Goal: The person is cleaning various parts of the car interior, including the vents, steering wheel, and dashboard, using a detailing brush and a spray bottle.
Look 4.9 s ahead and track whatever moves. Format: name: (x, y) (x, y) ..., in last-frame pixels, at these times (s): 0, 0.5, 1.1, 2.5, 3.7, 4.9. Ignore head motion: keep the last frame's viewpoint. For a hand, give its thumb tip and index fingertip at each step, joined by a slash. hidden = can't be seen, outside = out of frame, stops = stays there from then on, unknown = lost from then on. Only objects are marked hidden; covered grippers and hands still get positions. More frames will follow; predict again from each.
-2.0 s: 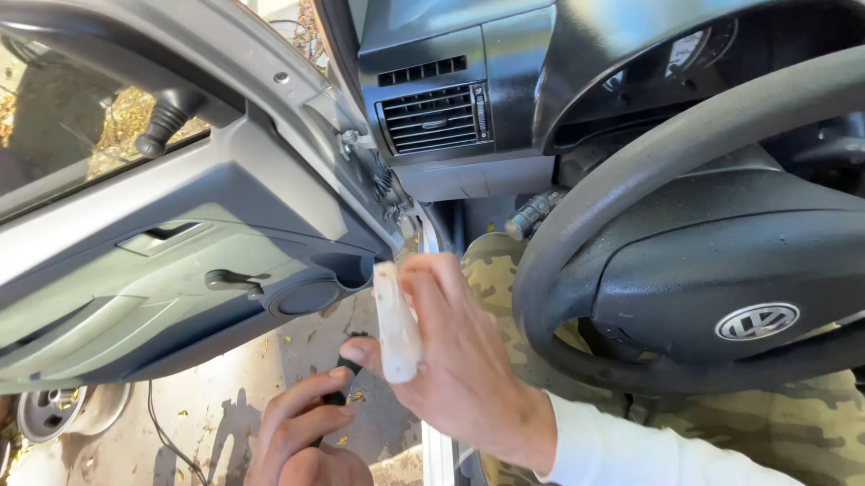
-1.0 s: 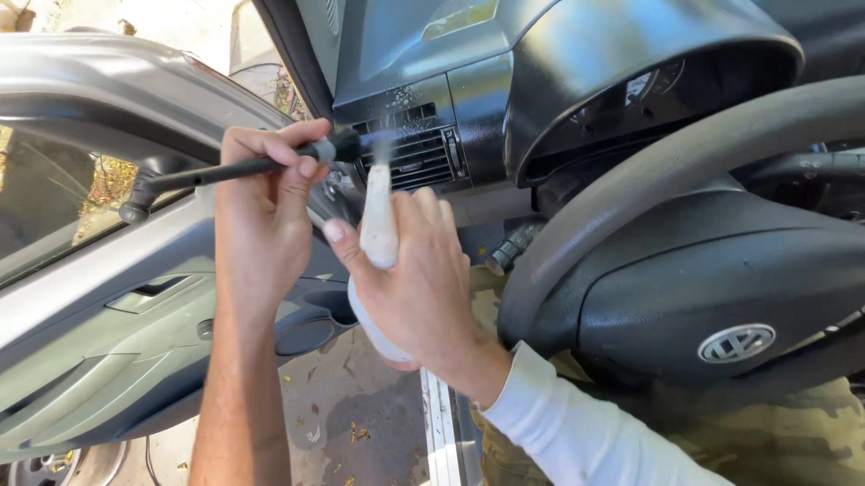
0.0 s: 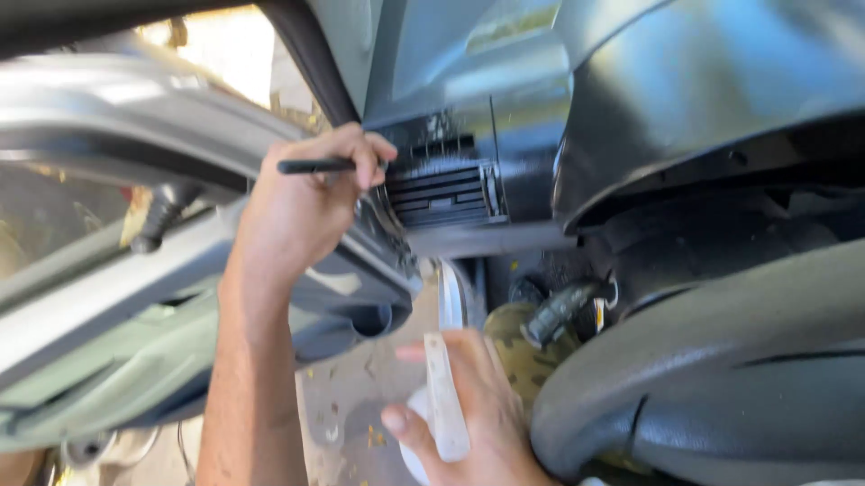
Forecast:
translucent spray bottle with orange liquid: (435, 421) (424, 436) (433, 397) (452, 382) (439, 411) (412, 465)
black detailing brush: (338, 165) (350, 205) (312, 138) (365, 158) (382, 100) (301, 213)
left hand: (369, 174)/(372, 179) (383, 195)/(384, 199) (357, 156)/(351, 164) (402, 169)/(392, 187) (434, 133)/(425, 143) (338, 212)/(339, 220)
right hand: (392, 419)/(414, 357) (366, 406)/(391, 340) (410, 390)/(405, 366) (438, 391)/(431, 369) (425, 410)/(408, 392) (366, 476)/(379, 445)

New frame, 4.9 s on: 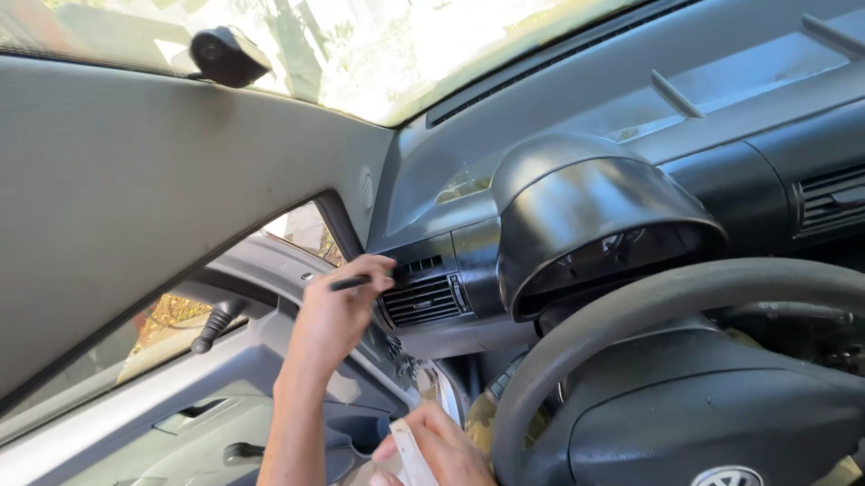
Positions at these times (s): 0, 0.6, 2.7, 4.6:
translucent spray bottle with orange liquid: (414, 462) outside hidden hidden
black detailing brush: (359, 281) outside hidden hidden
left hand: (380, 282)/(382, 285) outside unknown
right hand: (381, 466)/(390, 448) outside unknown

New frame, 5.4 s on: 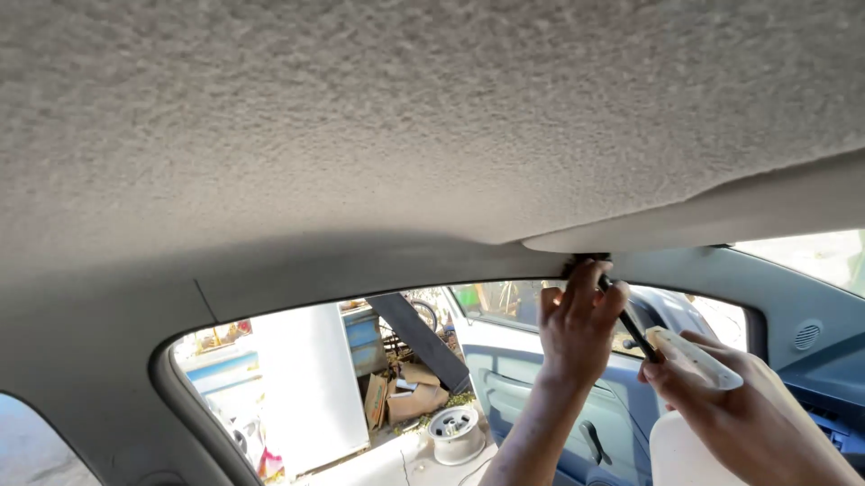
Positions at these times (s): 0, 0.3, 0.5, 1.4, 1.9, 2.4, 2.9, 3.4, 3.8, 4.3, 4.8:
translucent spray bottle with orange liquid: (687, 439) (690, 432) (682, 423) (723, 456) (728, 447) (719, 466) (747, 470) (731, 464) (753, 438) (746, 453) (740, 439)
black detailing brush: (619, 308) (614, 304) (436, 343) (574, 355) (551, 369) (573, 361) (627, 334) (603, 334) (546, 340) (603, 336) (621, 368)
left hand: (579, 303)/(594, 292) (576, 305)/(591, 293) (469, 316)/(482, 302) (546, 348)/(566, 337) (533, 354)/(552, 358) (574, 358)/(594, 355) (611, 331)/(636, 333) (596, 332)/(622, 332) (553, 345)/(576, 342) (594, 343)/(617, 346) (595, 354)/(615, 355)
right hand: (659, 375)/(670, 379) (658, 363)/(670, 373) (652, 372)/(659, 374) (686, 361)/(684, 366) (679, 333)/(701, 375) (689, 339)/(687, 372) (729, 352)/(712, 365) (736, 351)/(717, 361) (754, 339)/(736, 345) (749, 343)/(738, 343) (761, 340)/(751, 349)

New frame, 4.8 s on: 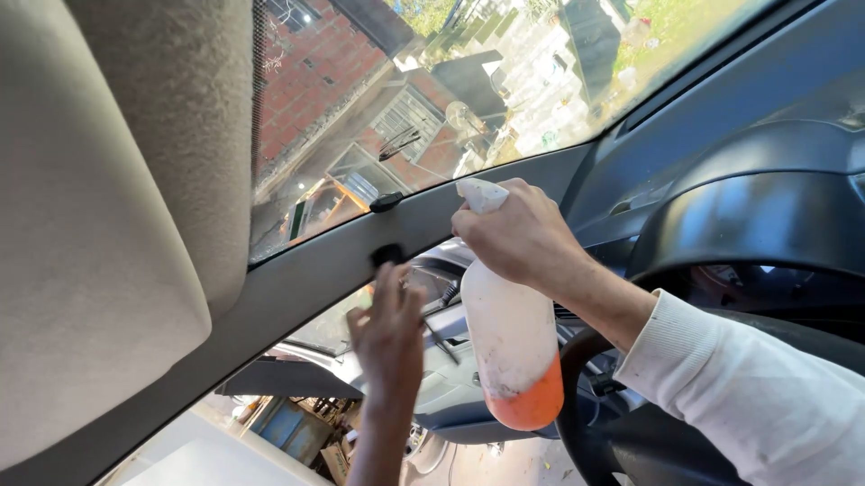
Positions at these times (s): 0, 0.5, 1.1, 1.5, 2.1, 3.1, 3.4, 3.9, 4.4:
translucent spray bottle with orange liquid: (508, 311) (531, 313) (511, 305) (546, 302) (487, 363) (518, 305) (526, 282) (511, 314) (511, 324)
black detailing brush: (419, 311) (315, 376) (419, 349) (413, 377) (432, 356) (495, 283) (492, 290) (472, 307) (457, 305)
left hand: (394, 314)/(405, 305) (332, 344)/(346, 336) (417, 334)/(426, 331) (417, 360)/(425, 372) (432, 323)/(438, 337) (497, 285)/(505, 277) (496, 287)/(503, 278) (476, 310)/(483, 298) (459, 305)/(469, 295)
right hand: (467, 222)/(479, 228) (475, 230)/(478, 238) (394, 265)/(412, 274) (470, 236)/(494, 245) (459, 265)/(463, 278) (548, 216)/(540, 233) (565, 201)/(556, 218) (551, 232)/(536, 251) (540, 241)/(527, 262)

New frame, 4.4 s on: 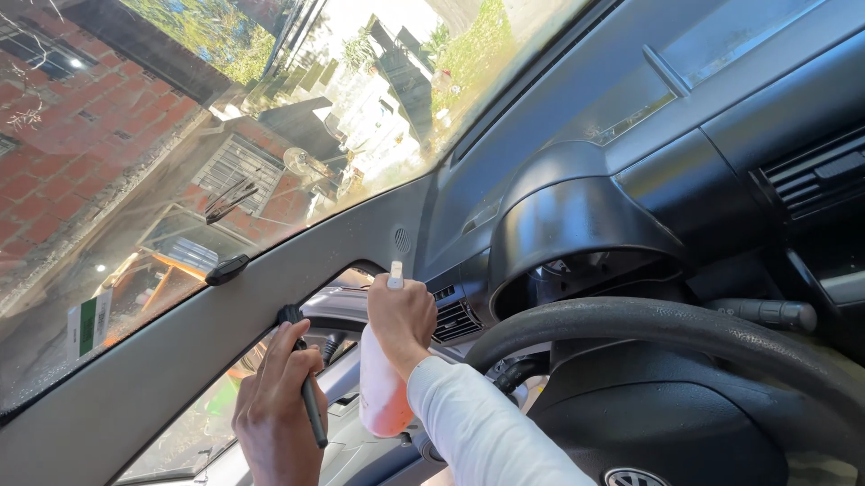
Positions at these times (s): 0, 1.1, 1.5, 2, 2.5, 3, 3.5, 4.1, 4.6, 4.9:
translucent spray bottle with orange liquid: (383, 367) (378, 385) (407, 275) (402, 264) (402, 262) (375, 246) (391, 228) (386, 229) (384, 232) (387, 225)
black detailing brush: (305, 375) (243, 429) (267, 403) (324, 287) (265, 402) (319, 247) (360, 277) (364, 210) (386, 216) (400, 219)
left hand: (310, 373)/(315, 360) (262, 400)/(258, 410) (291, 366)/(293, 355) (331, 307)/(332, 295) (278, 369)/(284, 358) (332, 271)/(338, 257) (346, 271)/(351, 260) (386, 224)/(387, 220) (373, 231)/(373, 220) (378, 221)/(378, 215)
right hand: (389, 276)/(385, 298) (314, 320)/(322, 319) (323, 228)/(336, 227) (331, 235)/(336, 237) (363, 248)/(367, 253) (379, 264)/(363, 270) (385, 235)/(374, 233) (376, 230)/(365, 225) (371, 228)/(359, 224) (374, 222)/(364, 221)

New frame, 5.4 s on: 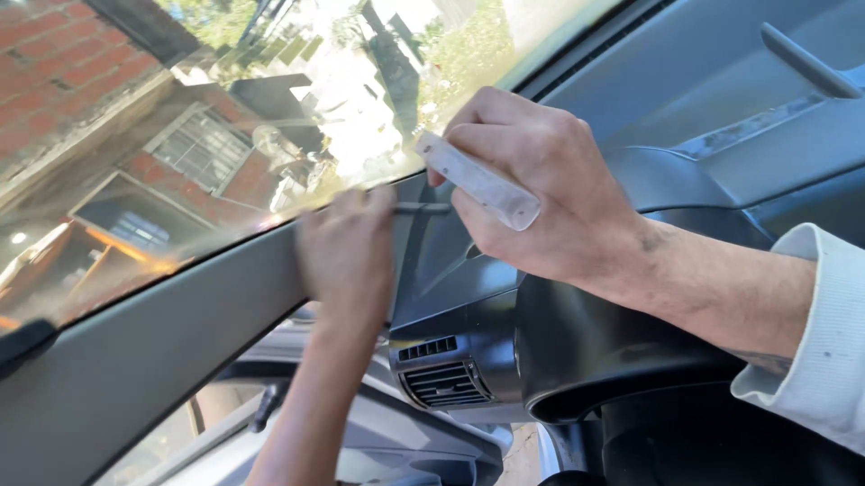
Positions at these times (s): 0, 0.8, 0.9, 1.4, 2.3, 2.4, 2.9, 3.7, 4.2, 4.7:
translucent spray bottle with orange liquid: (480, 182) (485, 203) (479, 211) (480, 204) (469, 212) (478, 209) (480, 203) (487, 218) (493, 223) (485, 222)
black detailing brush: (403, 208) hidden hidden hidden hidden (416, 249) (440, 318) (440, 282) (396, 284) (438, 250)
left hand: (372, 224)/(376, 212) (411, 203)/(410, 207) (413, 200)/(412, 203) (430, 192)/(428, 198) (422, 186)/(418, 191) (406, 261)/(405, 261) (418, 311)/(422, 286) (413, 302)/(414, 292) (380, 299)/(387, 276) (406, 255)/(409, 246)
right hand: (459, 178)/(433, 174) (466, 185)/(430, 183) (463, 186)/(426, 185) (462, 189)/(428, 187) (460, 206)/(425, 199) (461, 200)/(420, 191) (459, 201)/(426, 194) (461, 214)/(449, 202) (467, 213)/(460, 206) (467, 214)/(451, 202)

